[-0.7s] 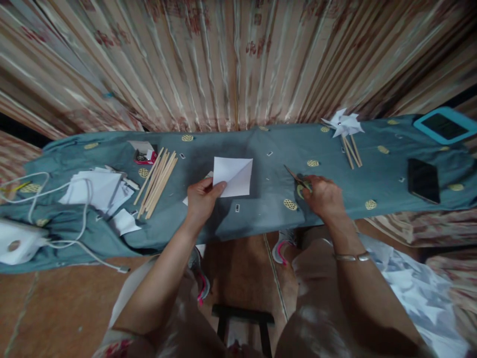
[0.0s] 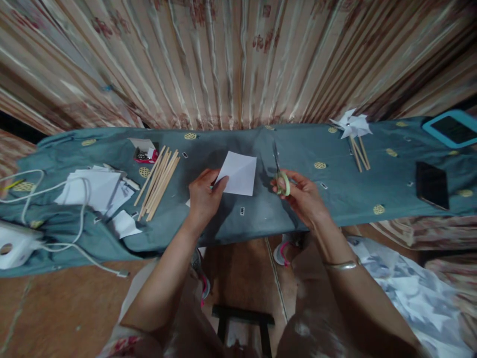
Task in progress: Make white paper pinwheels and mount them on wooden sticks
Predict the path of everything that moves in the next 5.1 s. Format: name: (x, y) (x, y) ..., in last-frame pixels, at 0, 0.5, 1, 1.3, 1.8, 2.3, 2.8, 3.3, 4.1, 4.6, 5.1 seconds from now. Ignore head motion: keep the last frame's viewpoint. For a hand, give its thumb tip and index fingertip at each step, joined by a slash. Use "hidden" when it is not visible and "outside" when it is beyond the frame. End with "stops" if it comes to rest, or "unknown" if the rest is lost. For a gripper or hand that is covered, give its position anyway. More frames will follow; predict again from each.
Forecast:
white paper square: (238, 174) (251, 186) (236, 167) (237, 167) (238, 166) (240, 166) (239, 167) (239, 168) (243, 171) (245, 173) (246, 174)
green-handled scissors: (280, 174) (273, 182) (267, 199) (263, 210) stops
left hand: (227, 178)/(229, 180) (242, 184)/(242, 180) (229, 171)/(227, 172) (231, 170)/(229, 173) (231, 169)/(230, 173) (232, 172)/(231, 173) (232, 171)/(231, 174) (232, 171)/(231, 173) (237, 174)/(235, 176) (239, 177)/(237, 178) (240, 178)/(238, 179)
right hand: (275, 182)/(277, 174) (253, 187)/(260, 181) (262, 205)/(254, 202) (258, 221)/(252, 215) (255, 222)/(250, 216) stops

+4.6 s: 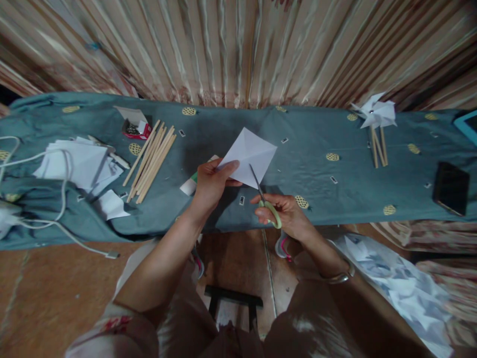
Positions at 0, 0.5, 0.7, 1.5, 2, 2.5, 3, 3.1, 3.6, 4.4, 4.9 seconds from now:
white paper square: (248, 158) (249, 159) (249, 159) (249, 158) (249, 158) (240, 151) (263, 189) (265, 195) (271, 173) (247, 158) (237, 148)
green-handled scissors: (263, 198) (263, 198) (263, 198) (263, 198) (263, 197) (282, 201) (314, 177) (306, 181) (309, 173) (283, 184) (266, 205)
left hand: (242, 161)/(239, 162) (243, 164)/(240, 164) (242, 163)/(240, 164) (243, 163)/(240, 165) (243, 163)/(239, 165) (232, 157)/(230, 159) (256, 188)/(254, 187) (258, 192)/(256, 192) (266, 180)/(268, 180) (254, 170)/(248, 173) (245, 161)/(239, 159)
right hand: (254, 212)/(252, 205) (253, 212)/(252, 206) (253, 212)/(252, 206) (252, 211)/(253, 205) (252, 211)/(253, 205) (276, 212)/(272, 210) (288, 189)/(297, 175) (283, 192)/(291, 179) (285, 176)/(293, 173) (266, 190)/(269, 192) (255, 218)/(259, 218)

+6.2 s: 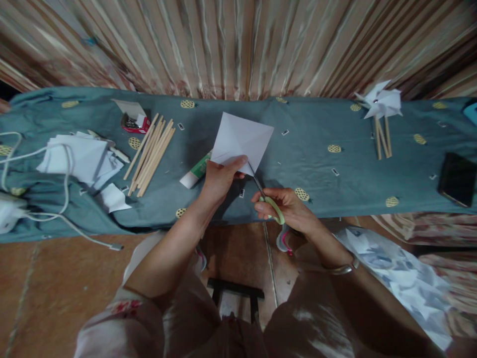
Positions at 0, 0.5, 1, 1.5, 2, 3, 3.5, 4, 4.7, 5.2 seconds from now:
white paper square: (242, 142) (242, 143) (242, 142) (245, 146) (249, 147) (250, 148) (251, 149) (250, 148) (239, 143) (251, 148)
green-handled scissors: (264, 194) (264, 194) (263, 193) (264, 192) (264, 191) (264, 190) (265, 191) (264, 190) (269, 195) (305, 167)
left hand: (249, 157)/(243, 156) (249, 157)/(243, 156) (248, 160)/(243, 160) (250, 162)/(245, 161) (252, 163)/(247, 165) (256, 166)/(250, 164) (255, 167)/(251, 163) (255, 166)/(249, 167) (248, 159)/(241, 155) (251, 165)/(246, 165)
right hand: (253, 206)/(256, 209) (252, 207)/(255, 208) (252, 207)/(255, 205) (251, 207)/(255, 204) (250, 208)/(256, 204) (250, 206)/(257, 204) (251, 204)/(256, 204) (250, 205)/(256, 203) (259, 206)/(261, 209) (297, 168)/(285, 173)

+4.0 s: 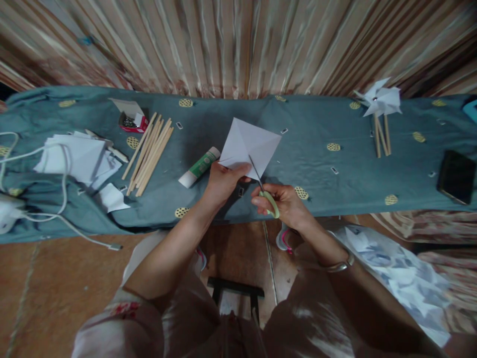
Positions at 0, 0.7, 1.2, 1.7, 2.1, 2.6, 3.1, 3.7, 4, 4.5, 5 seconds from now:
white paper square: (249, 147) (238, 141) (250, 146) (270, 177) (272, 174) (283, 165) (279, 157) (239, 131) (244, 133) stops
green-handled scissors: (263, 189) (268, 193) (304, 166) (308, 159) (308, 158) (323, 153) (320, 153) (272, 188) stops
left hand: (253, 165)/(248, 166) (246, 158)/(240, 154) (250, 164)/(244, 164) (259, 182)/(259, 187) (265, 181)/(261, 186) (258, 175)/(255, 185) (278, 175)/(269, 181) (243, 146)/(236, 144) (246, 148)/(241, 147) stops
right hand: (248, 204)/(255, 202) (258, 205)/(260, 208) (296, 167)/(284, 171) (285, 166)/(289, 160) (283, 164)/(290, 160) (298, 159)/(306, 154) (295, 155)/(301, 154) (266, 190)/(257, 197) (258, 194)/(258, 202) stops

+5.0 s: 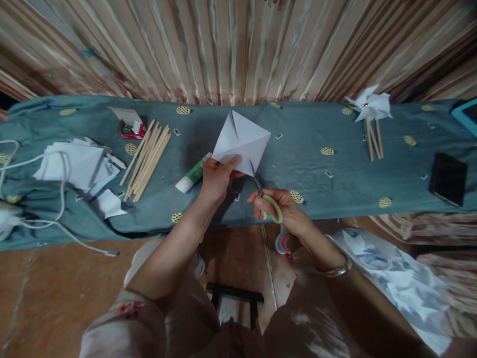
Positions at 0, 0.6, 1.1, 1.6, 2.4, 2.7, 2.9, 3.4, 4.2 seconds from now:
white paper square: (241, 142) (239, 143) (244, 147) (245, 149) (247, 150) (247, 151) (247, 151) (246, 151) (240, 147)
green-handled scissors: (262, 193) (260, 193) (262, 192) (262, 191) (262, 191) (262, 191) (262, 192) (261, 191) (286, 184)
left hand: (244, 156)/(238, 154) (244, 156)/(238, 152) (247, 160)/(241, 156) (248, 162)/(242, 158) (249, 163)/(243, 159) (249, 164)/(243, 159) (249, 164)/(244, 160) (249, 164)/(243, 159) (242, 160)/(237, 153)
right hand: (251, 200)/(252, 206) (249, 203)/(251, 206) (249, 200)/(252, 204) (246, 203)/(253, 204) (247, 202)/(253, 204) (247, 203)/(254, 203) (247, 203)/(253, 203) (246, 202)/(252, 204) (274, 188)/(273, 193)

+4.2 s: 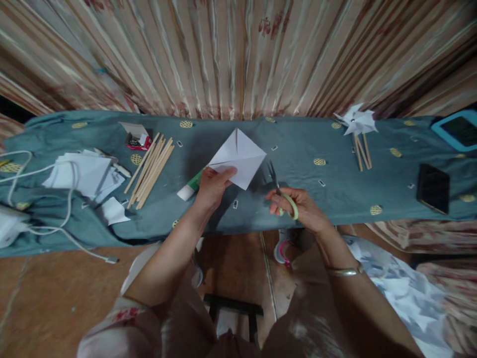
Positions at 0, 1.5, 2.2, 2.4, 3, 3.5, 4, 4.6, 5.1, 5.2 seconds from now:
white paper square: (238, 158) (254, 170) (232, 153) (238, 158) (241, 160) (241, 160) (241, 159) (244, 162) stops
green-handled scissors: (280, 192) (286, 177) (256, 205) (257, 204) (258, 203) (258, 203) stops
left hand: (240, 170)/(235, 164) (258, 184)/(252, 185) (239, 167)/(236, 167) (243, 171)/(240, 172) (247, 173)/(243, 176) (246, 173)/(243, 173) (246, 173)/(243, 173) (248, 175)/(245, 178) stops
right hand: (269, 196)/(269, 201) (264, 181)/(272, 180) (245, 215)/(249, 218) (245, 213)/(249, 216) (245, 210)/(250, 215) (245, 212)/(250, 215) (245, 213)/(249, 215) stops

